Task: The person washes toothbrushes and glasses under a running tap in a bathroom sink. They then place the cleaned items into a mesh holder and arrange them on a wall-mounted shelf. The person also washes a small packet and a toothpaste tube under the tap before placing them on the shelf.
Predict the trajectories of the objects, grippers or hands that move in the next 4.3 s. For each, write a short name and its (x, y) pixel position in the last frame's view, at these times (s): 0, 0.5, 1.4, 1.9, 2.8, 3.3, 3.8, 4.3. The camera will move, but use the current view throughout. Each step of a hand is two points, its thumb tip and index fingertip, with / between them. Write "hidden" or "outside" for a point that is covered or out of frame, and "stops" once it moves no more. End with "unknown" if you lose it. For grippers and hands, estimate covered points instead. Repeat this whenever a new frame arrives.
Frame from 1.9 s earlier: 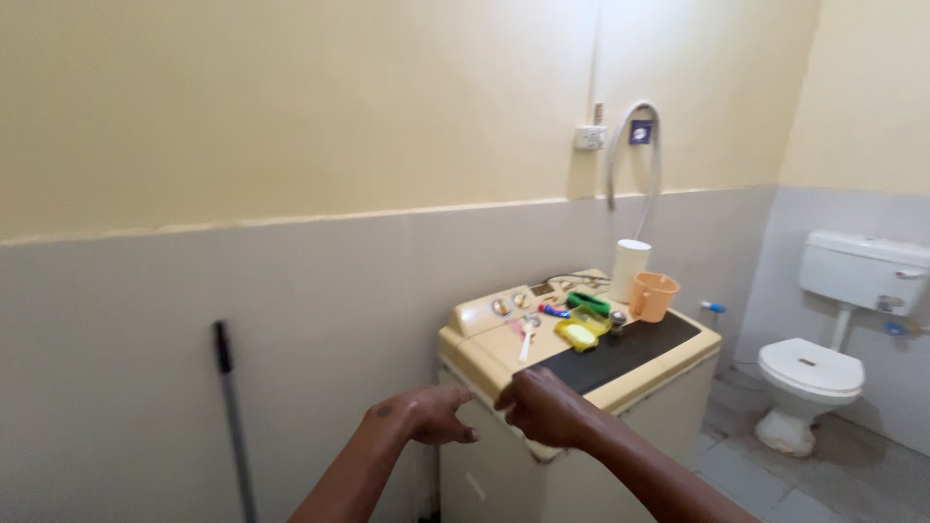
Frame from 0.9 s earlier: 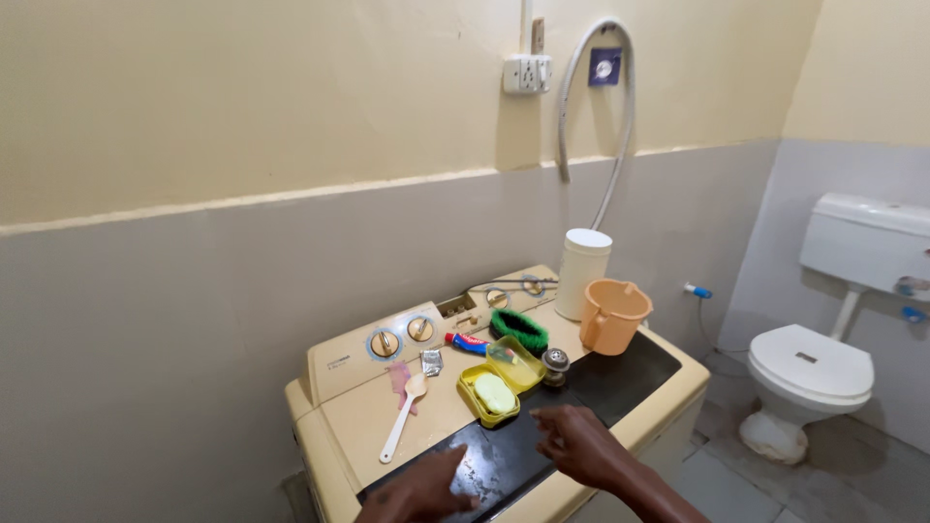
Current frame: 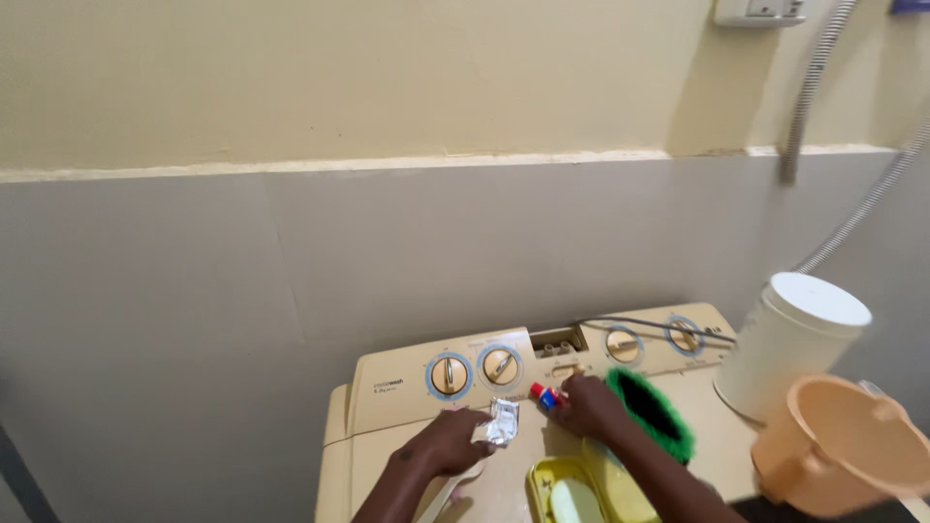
red and blue Colgate toothpaste tube: (554, 401) (542, 403) (527, 355) (462, 372) hidden hidden hidden hidden
left hand: (493, 453)/(490, 420) (531, 392)/(491, 386) (523, 291)/(518, 316) (458, 310)/(444, 319) unknown
right hand: (556, 414)/(562, 400) (527, 399)/(523, 385) (547, 392)/(542, 395) (454, 352)/(443, 371) unknown

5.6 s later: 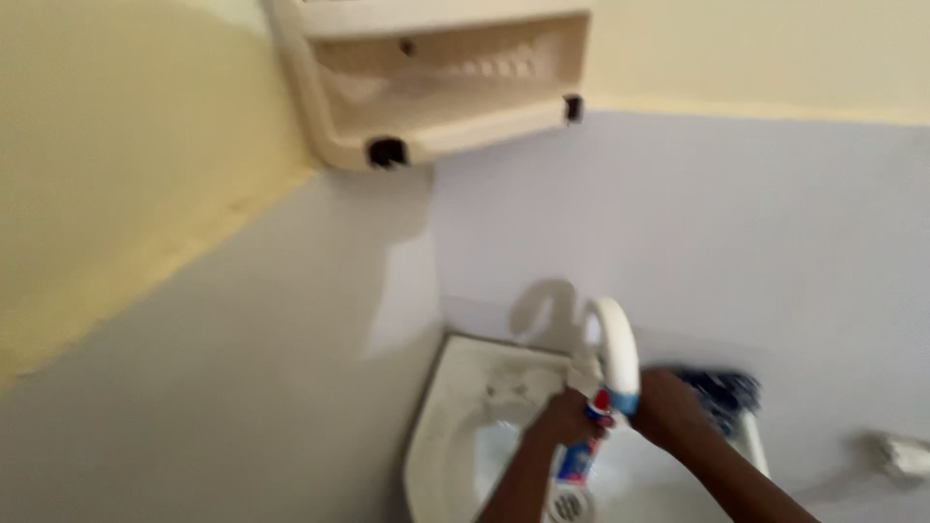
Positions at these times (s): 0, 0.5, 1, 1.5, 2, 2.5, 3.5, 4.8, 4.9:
red and blue Colgate toothpaste tube: (583, 443) (602, 455) (597, 449) (580, 436) (579, 443) (555, 431) (579, 415) (579, 412) (582, 407)
blue sink tap handle: (644, 392) hidden hidden hidden hidden hidden (609, 364) (625, 334) hidden
left hand: (609, 437)/(586, 424) (615, 438)/(606, 416) (616, 445)/(614, 437) (591, 445)/(570, 430) (584, 435)/(566, 414) (559, 422)/(557, 394) (577, 427)/(565, 413) (590, 393)/(579, 391) (584, 403)/(576, 385)
right hand: (621, 397)/(624, 389) (601, 413)/(598, 404) (612, 409)/(607, 401) (590, 423)/(588, 403) (595, 415)/(591, 406) (570, 479)/(579, 469) (598, 368)/(597, 358) (620, 337)/(622, 337) (622, 366)/(626, 362)

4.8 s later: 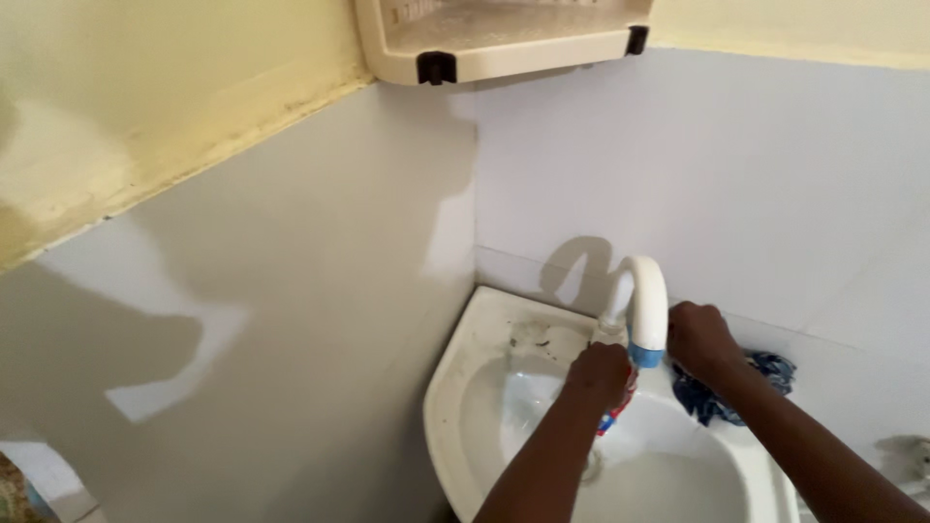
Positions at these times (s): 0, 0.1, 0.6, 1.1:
red and blue Colgate toothpaste tube: (618, 407) (622, 402) (641, 414) (647, 432)
left hand: (631, 388)/(619, 385) (624, 397)/(617, 379) (649, 418)/(635, 386) (665, 429)/(655, 396)
right hand: (668, 333)/(671, 333) (669, 362)/(673, 359) (650, 400)/(653, 388) (654, 422)/(664, 401)

